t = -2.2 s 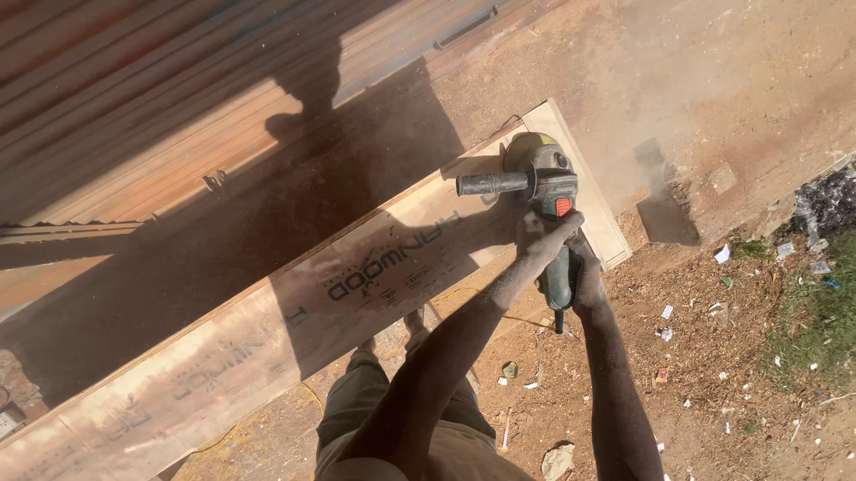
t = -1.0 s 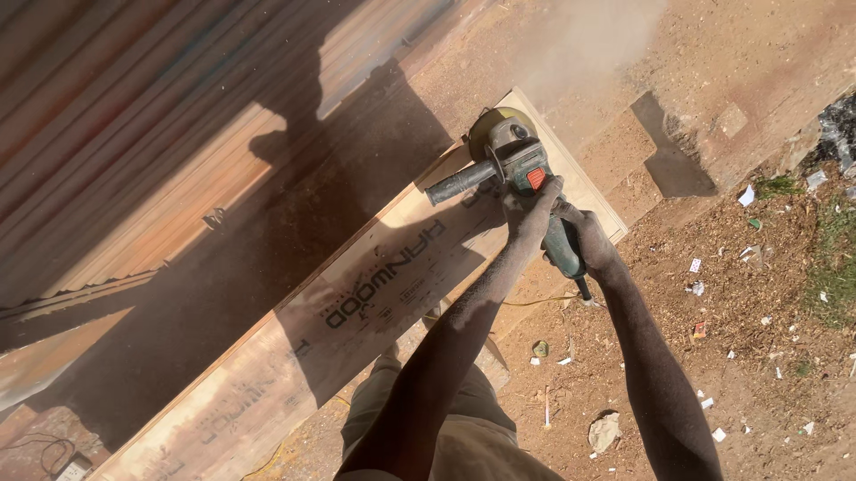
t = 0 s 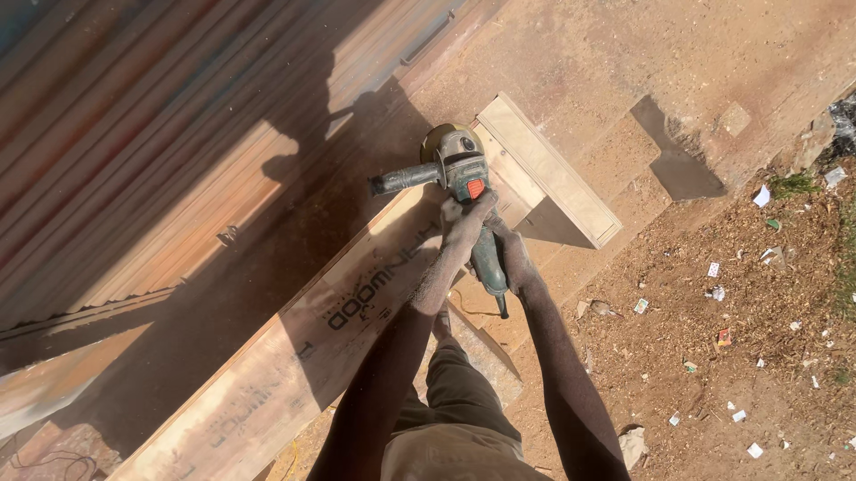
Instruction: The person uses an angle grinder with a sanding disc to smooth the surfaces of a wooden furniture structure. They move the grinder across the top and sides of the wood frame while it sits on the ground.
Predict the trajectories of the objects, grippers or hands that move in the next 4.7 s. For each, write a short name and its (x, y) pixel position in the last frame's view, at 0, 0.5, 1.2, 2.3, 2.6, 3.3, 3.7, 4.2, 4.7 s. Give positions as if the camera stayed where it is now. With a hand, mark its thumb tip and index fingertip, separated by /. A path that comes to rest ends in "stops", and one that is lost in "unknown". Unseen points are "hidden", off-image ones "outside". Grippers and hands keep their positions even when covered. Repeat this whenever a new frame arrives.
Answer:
angle grinder with sanding disc: (467, 183) (474, 197) (437, 254) (446, 252) (471, 210) (436, 261) (441, 246) (505, 194) (549, 239)
left hand: (493, 198)/(482, 197) (500, 209)/(490, 206) (467, 262)/(466, 264) (478, 266)/(474, 263) (501, 222)/(496, 218) (465, 268)/(453, 258) (473, 255)/(470, 262) (532, 202)/(521, 198) (573, 262)/(563, 250)
right hand: (493, 216)/(473, 239) (498, 228)/(479, 257) (471, 278)/(462, 300) (480, 284)/(471, 303) (501, 248)/(492, 262) (472, 289)/(468, 308) (477, 282)/(471, 270) (536, 225)/(514, 248) (571, 281)/(543, 295)

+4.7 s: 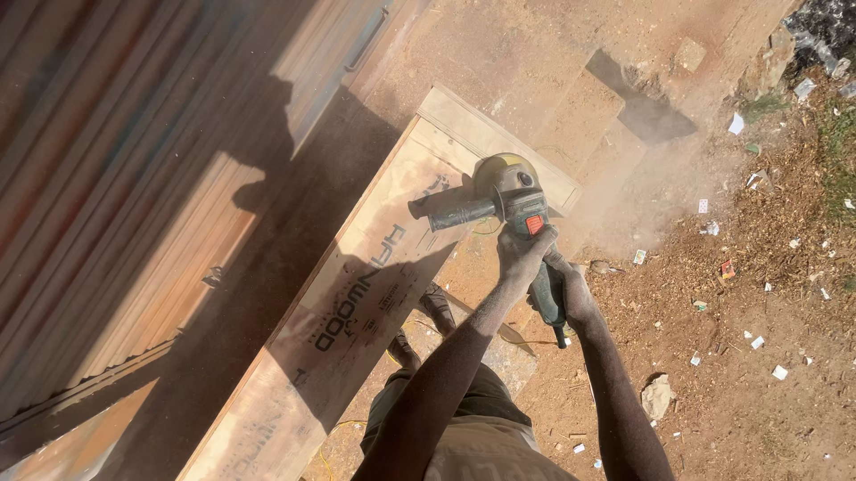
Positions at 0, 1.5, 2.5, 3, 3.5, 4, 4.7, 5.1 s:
angle grinder with sanding disc: (526, 216) (382, 358) (514, 221) (351, 404) (480, 270) (515, 208) (438, 333) (393, 402)
left hand: (553, 234)/(542, 224) (401, 362)/(397, 358) (541, 235)/(530, 229) (373, 393)/(378, 383) (506, 274)/(495, 272) (543, 219)/(528, 216) (466, 338)/(453, 330) (453, 380)/(452, 374)
right hand: (555, 253)/(532, 273) (426, 365)/(435, 371) (553, 246)/(535, 276) (394, 410)/(410, 395) (524, 289)/(519, 304) (547, 240)/(525, 261) (470, 372)/(470, 360) (439, 422)/(449, 410)

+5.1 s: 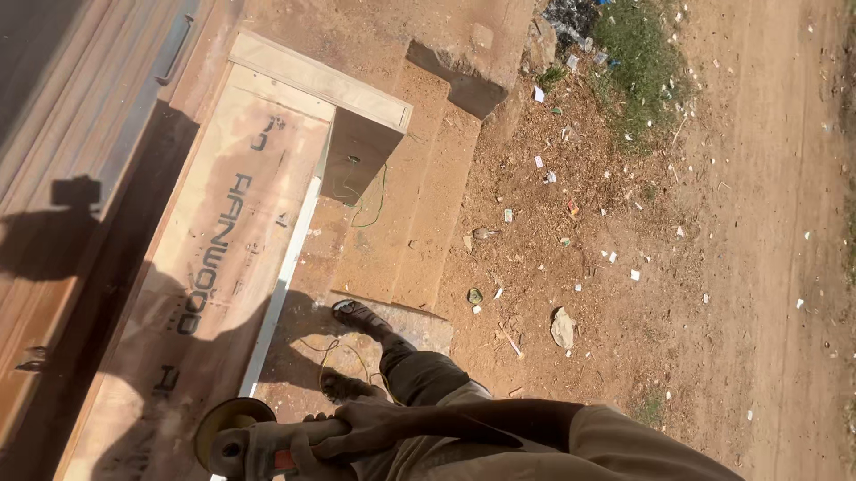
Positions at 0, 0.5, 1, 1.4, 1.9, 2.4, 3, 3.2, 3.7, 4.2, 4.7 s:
angle grinder with sanding disc: (272, 450) (325, 288) (219, 339) (219, 416) (294, 261) (258, 268) (246, 339) (275, 274) (290, 237) (215, 333) (299, 175)
left hand: (333, 402)/(333, 398) (353, 287)/(343, 280) (243, 325)/(235, 324) (240, 395)/(244, 393) (309, 253)/(303, 256) (279, 261)/(277, 259) (268, 321)/(265, 321) (296, 259)/(292, 261) (311, 239)/(305, 238) (237, 315)/(237, 318) (328, 172)/(324, 174)
right hand: (322, 448)/(343, 438) (368, 304)/(367, 323) (273, 341)/(284, 353) (267, 405)/(291, 404) (345, 254)/(354, 275) (298, 272)/(312, 295) (283, 334)/(307, 342) (313, 269)/(326, 287) (328, 250)/(330, 280) (257, 325)/(283, 336) (337, 189)/(336, 221)

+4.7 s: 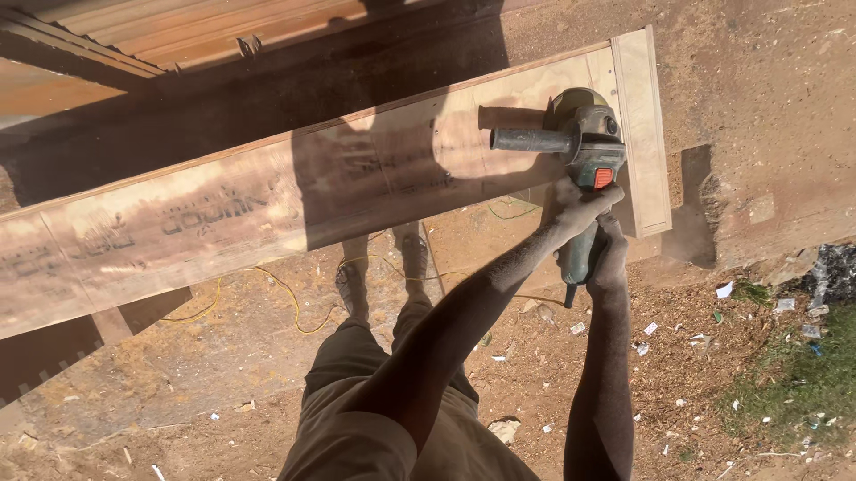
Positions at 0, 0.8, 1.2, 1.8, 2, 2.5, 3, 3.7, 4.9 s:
angle grinder with sanding disc: (597, 166) (248, 281) (395, 279) (369, 259) (241, 279) (193, 314) (356, 282) (101, 282) (52, 283)
left hand: (618, 192)/(608, 186) (272, 287)/(276, 284) (410, 299)/(406, 290) (396, 280)/(396, 270) (259, 294)/(262, 284) (198, 327)/(199, 318) (367, 319)/(372, 299) (113, 295)/(126, 288) (42, 298)/(62, 291)
right hand: (608, 212)/(567, 222) (283, 306)/(299, 320) (428, 315)/(414, 330) (391, 301)/(371, 305) (269, 307)/(276, 320) (229, 328)/(248, 339) (380, 316)/(360, 325) (131, 302)/(155, 314) (99, 300)/(125, 315)

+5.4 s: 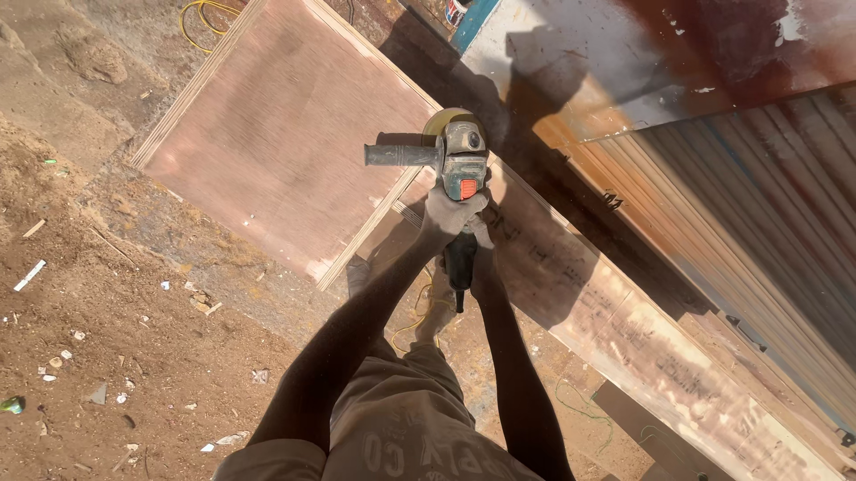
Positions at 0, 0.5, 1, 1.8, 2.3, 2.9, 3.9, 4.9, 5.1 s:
angle grinder with sanding disc: (464, 179) (536, 251) (600, 304) (479, 193) (514, 231) (545, 258) (613, 304) (528, 241) (554, 266)
left hand: (480, 201)/(482, 193) (552, 271)/(539, 257) (609, 334)/(595, 315) (499, 213)/(495, 208) (533, 250)/(526, 242) (563, 278)/(555, 273) (632, 325)/(624, 322) (546, 258)/(539, 254) (574, 283)/(566, 277)
right hand: (482, 224)/(448, 240) (544, 292)/(510, 297) (599, 342)/(559, 334) (488, 236)/(465, 246) (528, 270)/(500, 280) (557, 295)/(528, 307) (615, 340)/(583, 341) (544, 275)/(516, 286) (566, 301)/(541, 310)

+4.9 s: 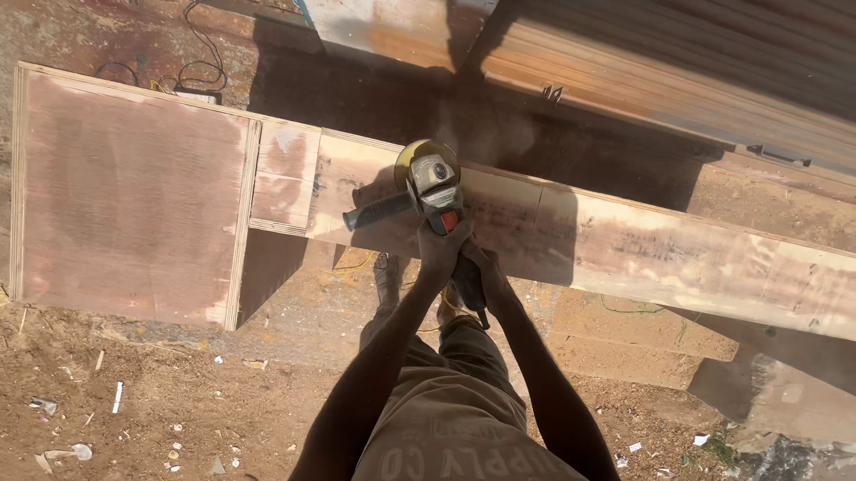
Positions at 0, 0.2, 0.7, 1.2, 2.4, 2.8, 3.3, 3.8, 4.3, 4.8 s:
angle grinder with sanding disc: (443, 210) (485, 223) (582, 232) (652, 242) (573, 224) (693, 232) (748, 252) (547, 212) (449, 243) (589, 274)
left hand: (465, 220)/(459, 218) (508, 233)/(501, 229) (610, 241)/(602, 238) (684, 255)/(675, 255) (598, 239)/(589, 235) (717, 251)/(710, 250) (761, 277)/(750, 263) (569, 236)/(557, 217) (475, 255)/(467, 250) (611, 300)/(591, 286)
right hand: (470, 238)/(454, 258) (510, 254)/(492, 271) (607, 259)/(585, 277) (667, 278)/(639, 287) (592, 259)/(574, 270) (710, 271)/(684, 285) (747, 286)/(708, 283) (557, 248)/(529, 255) (479, 273)/(465, 289) (603, 311)/(572, 308)

